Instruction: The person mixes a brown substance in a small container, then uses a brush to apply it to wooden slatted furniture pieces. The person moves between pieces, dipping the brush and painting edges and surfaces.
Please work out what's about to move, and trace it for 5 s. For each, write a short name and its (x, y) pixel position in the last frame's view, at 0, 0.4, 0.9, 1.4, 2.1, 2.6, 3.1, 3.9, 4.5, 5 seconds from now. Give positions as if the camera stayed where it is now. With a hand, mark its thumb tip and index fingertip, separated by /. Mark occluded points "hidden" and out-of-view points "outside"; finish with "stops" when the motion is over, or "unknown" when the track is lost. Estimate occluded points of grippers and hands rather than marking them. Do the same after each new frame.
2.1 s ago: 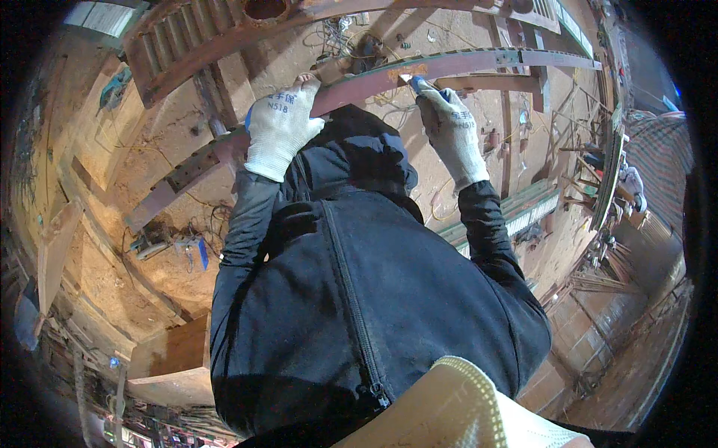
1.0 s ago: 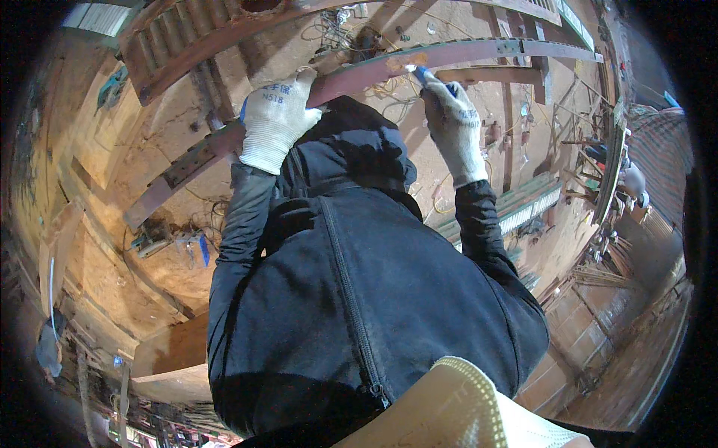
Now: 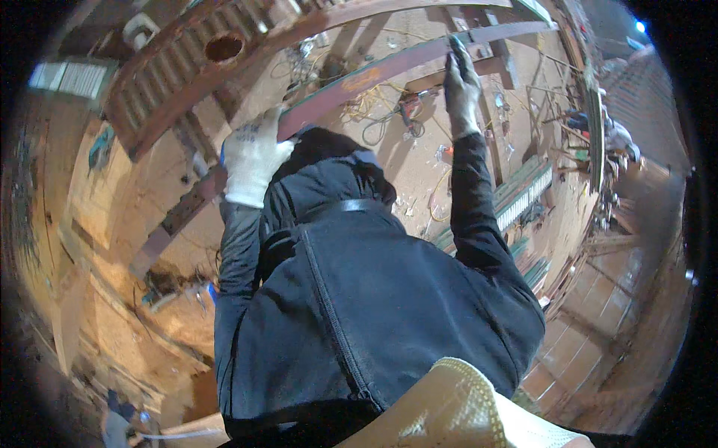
long reddish louvered wooden shutter: (421, 54) (394, 65) (410, 46) (409, 58) (447, 50) (430, 52) (432, 52) (436, 53) (436, 50) (441, 47)
small flat putty knife: (452, 38) (420, 12) outside (474, 8) (528, 41) (503, 41) (498, 38) (505, 39) (503, 37) (521, 40)
left hand: (291, 142)/(276, 107) (285, 141)/(271, 109) (264, 147)/(244, 122) (352, 88)/(307, 44) (438, 66)/(434, 42) (423, 71)/(419, 44) (426, 71)/(423, 46) (430, 68)/(425, 45) (431, 65)/(425, 43) (437, 63)/(429, 41)
right hand: (449, 55)/(452, 40) (425, 25)/(426, 17) (470, 10)/(471, 3) (479, 17)/(475, 14) (528, 48)/(521, 44) (511, 57)/(510, 47) (504, 56)/(503, 47) (510, 57)/(508, 47) (511, 53)/(510, 42) (528, 47)/(517, 40)

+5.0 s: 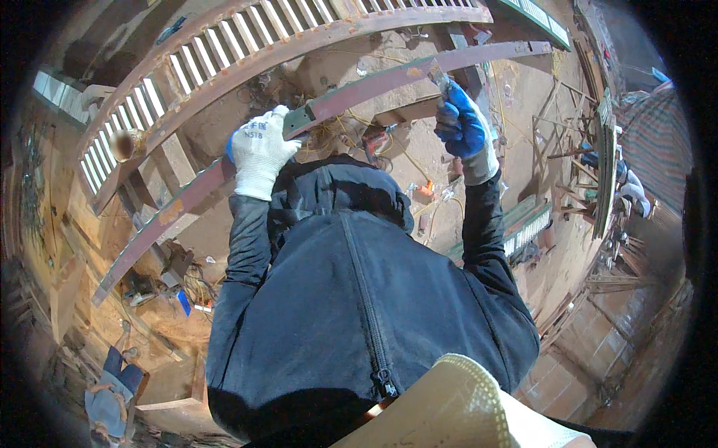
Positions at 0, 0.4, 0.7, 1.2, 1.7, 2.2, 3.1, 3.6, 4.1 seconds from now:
long reddish louvered wooden shutter: (304, 116) (251, 159) (267, 167) (272, 171) (253, 170) (262, 173) (257, 171) (252, 170) (302, 121)
small flat putty knife: (440, 78) (245, 54) (248, 54) (252, 55) (254, 55) (256, 49) (261, 38) (274, 29) (421, 49)
small round tub of brown filler: (129, 144) (129, 144) (129, 144) (157, 106) (254, 38) (243, 39) stops
left hand: (296, 141)/(283, 114) (311, 130)/(303, 120) (325, 117)/(320, 108) (322, 127)/(316, 116) (306, 134)/(304, 119) (308, 140)/(306, 129) (308, 138)/(307, 125) (303, 139)/(300, 121) (288, 145)/(279, 116)
right hand: (451, 88)/(433, 79) (258, 46)/(260, 51) (139, 136)/(136, 133) (188, 106)/(183, 103) (269, 66)/(265, 59) (262, 39)/(263, 34) (264, 34)/(271, 33) (281, 23)/(282, 30) (439, 50)/(427, 55)

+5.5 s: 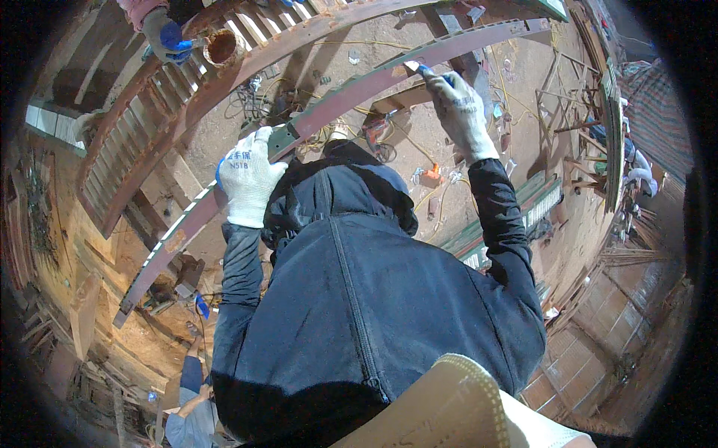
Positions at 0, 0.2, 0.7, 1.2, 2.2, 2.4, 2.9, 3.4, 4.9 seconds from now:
long reddish louvered wooden shutter: (292, 133) (290, 133) (291, 135) (292, 134) (293, 136) (293, 132) (294, 134) (288, 132) (336, 100)
small flat putty knife: (413, 66) (421, 65) (420, 72) (427, 63) (414, 74) (405, 81) (430, 63) (424, 83) (448, 3)
left hand: (279, 162)/(268, 130) (277, 162)/(266, 128) (279, 165)/(268, 130) (277, 162)/(268, 129) (281, 165)/(267, 132) (280, 162)/(269, 130) (283, 164)/(272, 129) (277, 160)/(265, 128) (263, 170)/(244, 145)
right hand: (437, 89)/(429, 78) (438, 88)/(431, 77) (442, 95)/(433, 78) (443, 92)/(438, 79) (436, 99)/(423, 83) (431, 99)/(424, 88) (448, 88)/(441, 70) (442, 99)/(434, 79) (458, 18)/(461, 15)

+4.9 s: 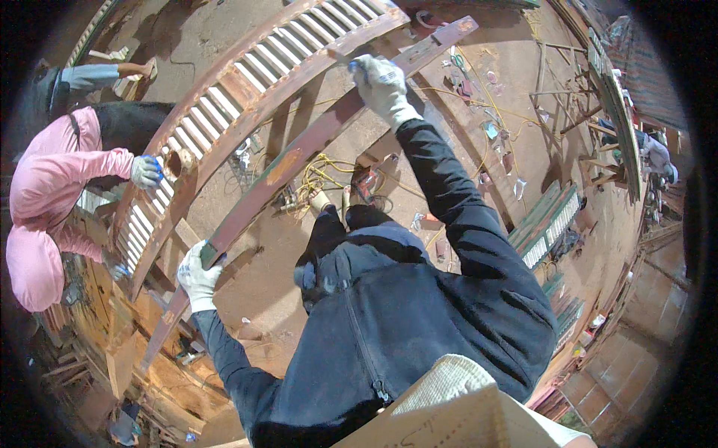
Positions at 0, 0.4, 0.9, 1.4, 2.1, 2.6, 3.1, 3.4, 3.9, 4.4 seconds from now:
long reddish louvered wooden shutter: (252, 202) (222, 236) (338, 113) (335, 125) stops
small flat putty knife: (340, 58) (358, 52) (494, 42) (463, 36) (467, 40) (464, 39) (468, 41) (470, 43) (474, 33) (472, 43)
left hand: (224, 258)/(206, 241) (327, 145)/(298, 103) (339, 126)/(329, 103) (339, 140)/(324, 116) (333, 141)/(325, 117) (336, 138)/(328, 116) (341, 136)/(327, 115) (339, 136)/(326, 116) stops
right hand: (357, 69)/(358, 65) (365, 63)/(368, 59) (502, 52)/(493, 41) (476, 52)/(474, 46) (481, 56)/(476, 47) (478, 57)/(472, 47) (483, 62)/(479, 56) (485, 61)/(479, 52) (484, 44)/(477, 33) (486, 53)/(480, 45)

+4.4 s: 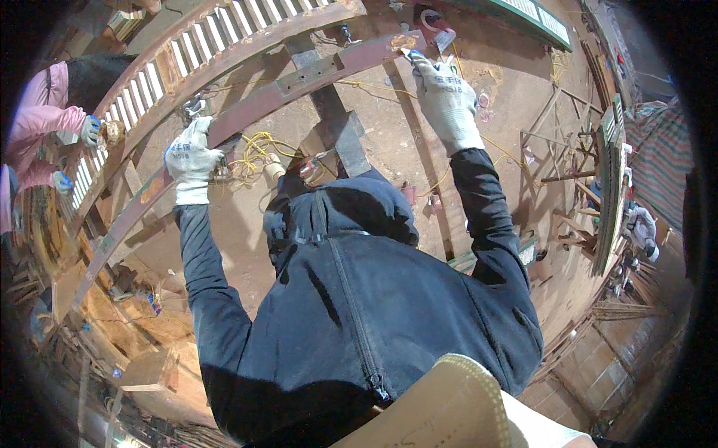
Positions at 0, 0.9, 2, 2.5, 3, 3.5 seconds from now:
long reddish louvered wooden shutter: (223, 127) (221, 131) (217, 132) (223, 128) (228, 126) (178, 170)
small flat putty knife: (406, 52) (384, 57) (352, 121) (367, 118) (370, 114) hidden
left hand: (217, 146)/(209, 119) (217, 143)/(207, 121) (215, 153)/(205, 122) (221, 145)/(212, 119) (226, 145)/(214, 116) (243, 130)/(236, 121)
right hand: (422, 68)/(419, 55) (408, 73)/(399, 58) (356, 131)/(356, 130) (369, 117)/(367, 126) (380, 121)/(374, 127) (356, 106)/(344, 86)

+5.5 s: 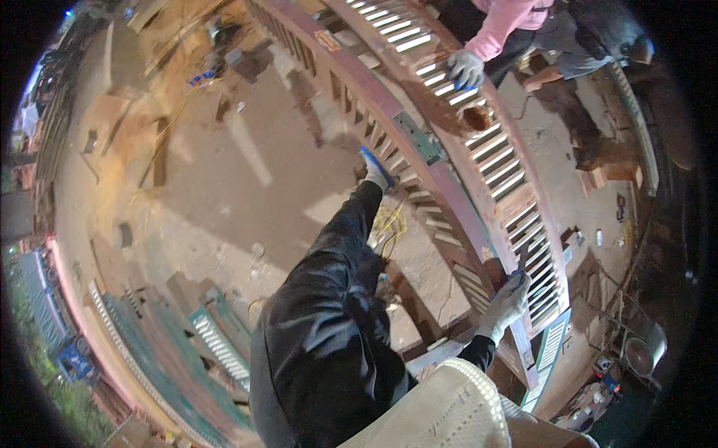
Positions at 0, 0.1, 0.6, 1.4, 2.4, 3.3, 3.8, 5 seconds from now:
long reddish louvered wooden shutter: (404, 151) (418, 147) (374, 180) (348, 171) (383, 199) (390, 171) (390, 171) (367, 145)
small flat putty knife: (523, 260) (533, 257) hidden hidden hidden (444, 276) (370, 207) (365, 203)
left hand: (360, 144)/(381, 141) (366, 142)/(384, 138) (327, 173)/(341, 169) (329, 172)/(341, 173) (321, 147)/(324, 151) (359, 272)/(359, 264) (341, 256)/(346, 250) (309, 115)/(307, 126)
right hand: (517, 273)/(518, 271) (524, 273)/(527, 270) (491, 283)/(491, 283) (444, 363)/(457, 368) (436, 371)/(434, 369) (449, 308)/(441, 307) (384, 224)/(373, 217) (343, 196)/(344, 200)

